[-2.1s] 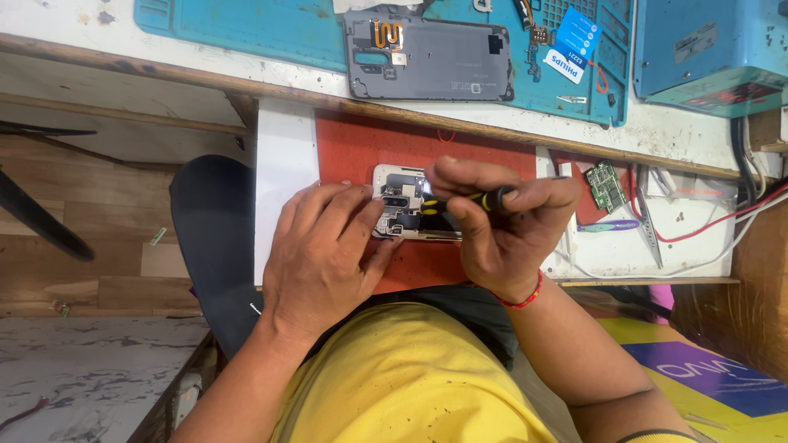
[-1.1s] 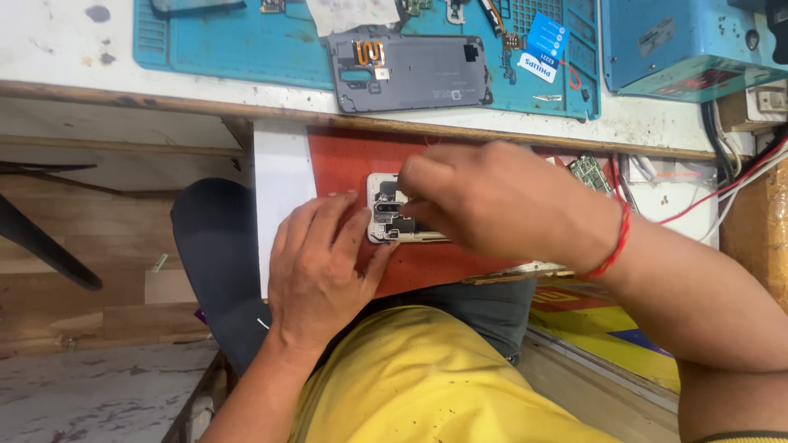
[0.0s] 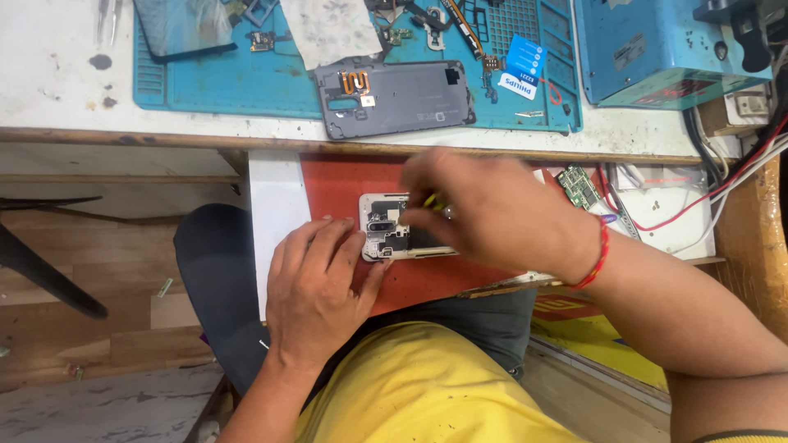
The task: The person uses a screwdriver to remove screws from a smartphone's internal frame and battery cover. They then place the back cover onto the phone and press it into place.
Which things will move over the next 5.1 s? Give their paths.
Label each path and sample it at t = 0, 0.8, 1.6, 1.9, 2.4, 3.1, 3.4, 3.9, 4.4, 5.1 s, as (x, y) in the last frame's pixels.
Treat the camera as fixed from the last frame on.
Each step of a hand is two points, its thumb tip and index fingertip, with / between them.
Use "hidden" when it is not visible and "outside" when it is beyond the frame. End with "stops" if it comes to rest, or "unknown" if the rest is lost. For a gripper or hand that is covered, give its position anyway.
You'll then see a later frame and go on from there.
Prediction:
right hand: (413, 221)/(419, 185) (401, 89)/(405, 85) (398, 88)/(401, 85) (400, 81)/(404, 75) (390, 78)/(395, 80) (386, 74)/(393, 68) (389, 67)/(399, 67) (426, 212)/(430, 204) (399, 222)/(400, 213) (445, 193)/(429, 182)

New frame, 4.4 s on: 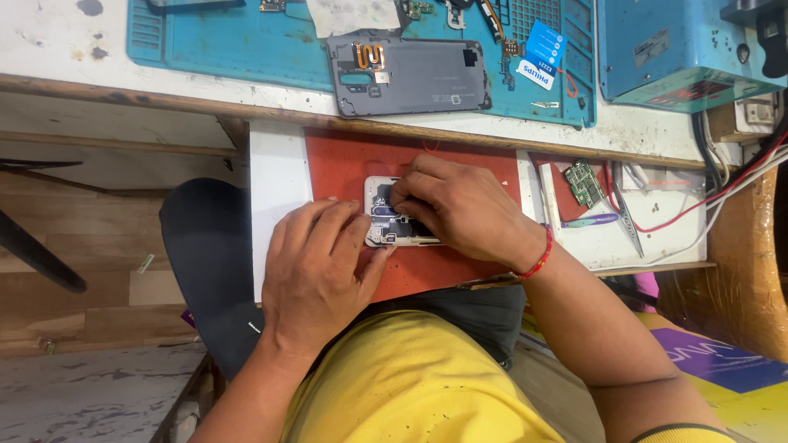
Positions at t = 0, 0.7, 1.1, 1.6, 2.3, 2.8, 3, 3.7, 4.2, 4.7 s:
black and yellow screwdriver: hidden hidden (467, 176) (462, 188) (461, 176) (457, 180) (458, 178) (459, 180) (459, 181) (430, 226)
left hand: (385, 256)/(364, 218) (384, 255)/(364, 217) (384, 255)/(363, 221) (385, 255)/(364, 220) (389, 235)/(372, 209) (385, 231)/(376, 211) stops
right hand: (402, 210)/(402, 200) (452, 181)/(436, 168) (465, 162)/(515, 153) (453, 183)/(507, 172) (459, 174)/(511, 157) (452, 179)/(502, 159) (452, 179)/(502, 158) (456, 180)/(508, 161) (454, 183)/(505, 162) (425, 221)/(451, 229)

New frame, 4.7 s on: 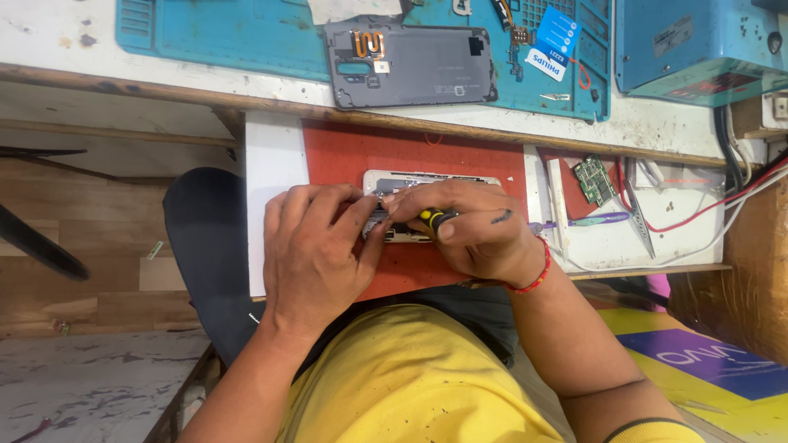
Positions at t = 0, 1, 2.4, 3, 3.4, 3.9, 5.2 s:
black and yellow screwdriver: (431, 220) (455, 197) (456, 200) (458, 195) (463, 191) (459, 190) hidden
left hand: (383, 224)/(372, 201) (385, 221)/(374, 199) (381, 224)/(376, 218) (386, 222)/(375, 216) (388, 224)/(374, 209) (386, 222)/(374, 209) (393, 259)/(376, 209)
right hand: (427, 215)/(452, 224) (447, 202)/(501, 182) (444, 205)/(500, 185) (439, 203)/(506, 183) (451, 194)/(516, 183) (447, 198)/(507, 184) (409, 216)/(421, 183)

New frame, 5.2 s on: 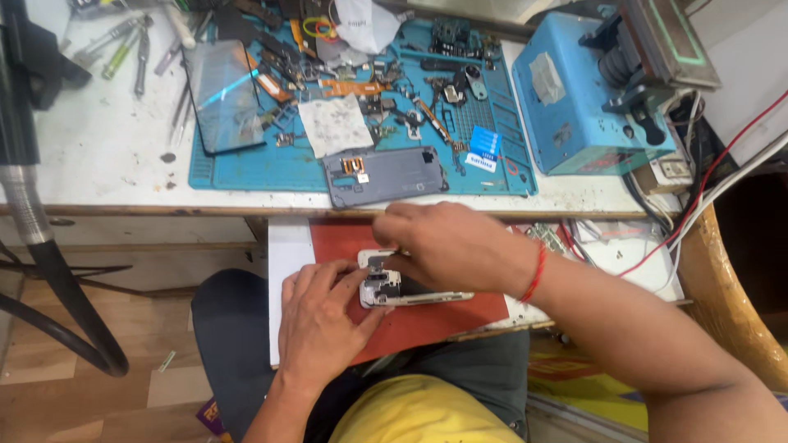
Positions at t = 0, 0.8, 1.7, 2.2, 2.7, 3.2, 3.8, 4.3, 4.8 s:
left hand: (386, 311)/(368, 272) (382, 296)/(363, 266) (379, 294)/(361, 266) stops
right hand: (390, 270)/(395, 245) (402, 253)/(406, 230) (401, 247)/(399, 220) (382, 152)/(380, 146) (378, 152)/(382, 154) (373, 155)/(372, 153) (375, 159)/(379, 156) (369, 167)/(380, 167) (466, 232)/(471, 225)

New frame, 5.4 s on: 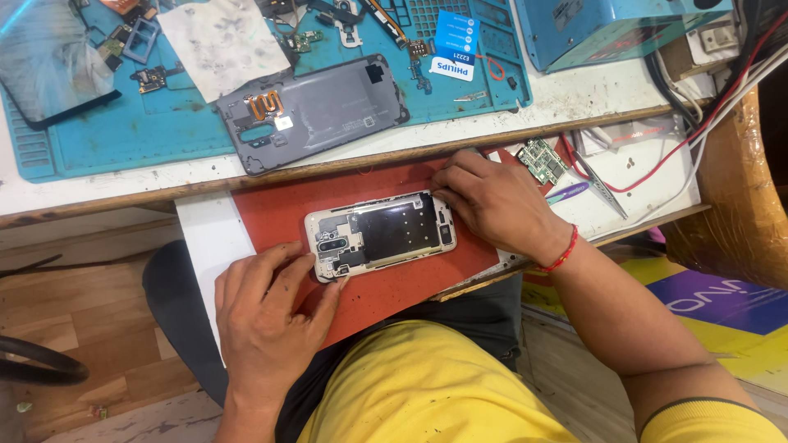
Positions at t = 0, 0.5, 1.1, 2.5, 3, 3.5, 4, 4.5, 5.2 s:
black and yellow screwdriver: hidden hidden hidden (504, 173) (499, 173) (486, 180) (454, 171) (463, 154) (453, 159)
right hand: (439, 198)/(438, 189) (441, 194)/(434, 182) (454, 204)/(432, 190) (497, 175)/(553, 160) (488, 177)/(542, 161) (472, 190)/(523, 174) (451, 191)/(442, 158) (450, 173)/(452, 138) (437, 169)/(448, 127)

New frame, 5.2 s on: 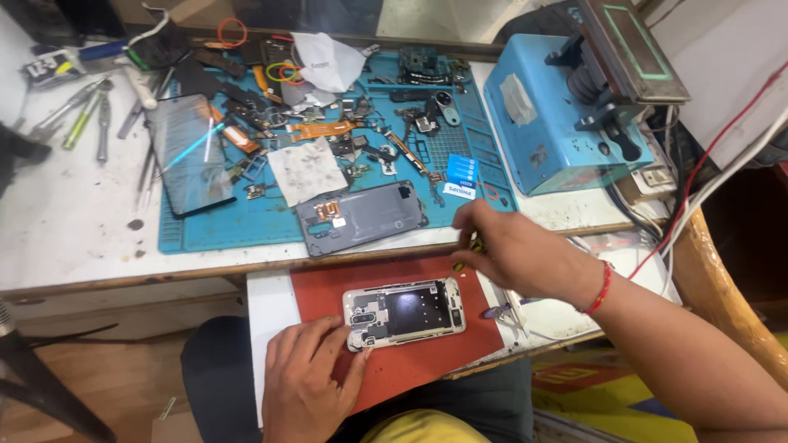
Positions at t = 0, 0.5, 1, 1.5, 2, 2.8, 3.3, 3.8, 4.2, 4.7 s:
black and yellow screwdriver: (469, 250) hidden hidden hidden hidden hidden hidden (543, 295) stops
right hand: (457, 256)/(465, 227) (353, 208)/(350, 201) (349, 204)/(363, 198) (502, 282)/(505, 279) (496, 315)/(498, 311) (437, 316)/(440, 312) (464, 288)/(466, 285) (525, 281)/(534, 286) (523, 285)/(528, 286) (522, 287)/(529, 286)

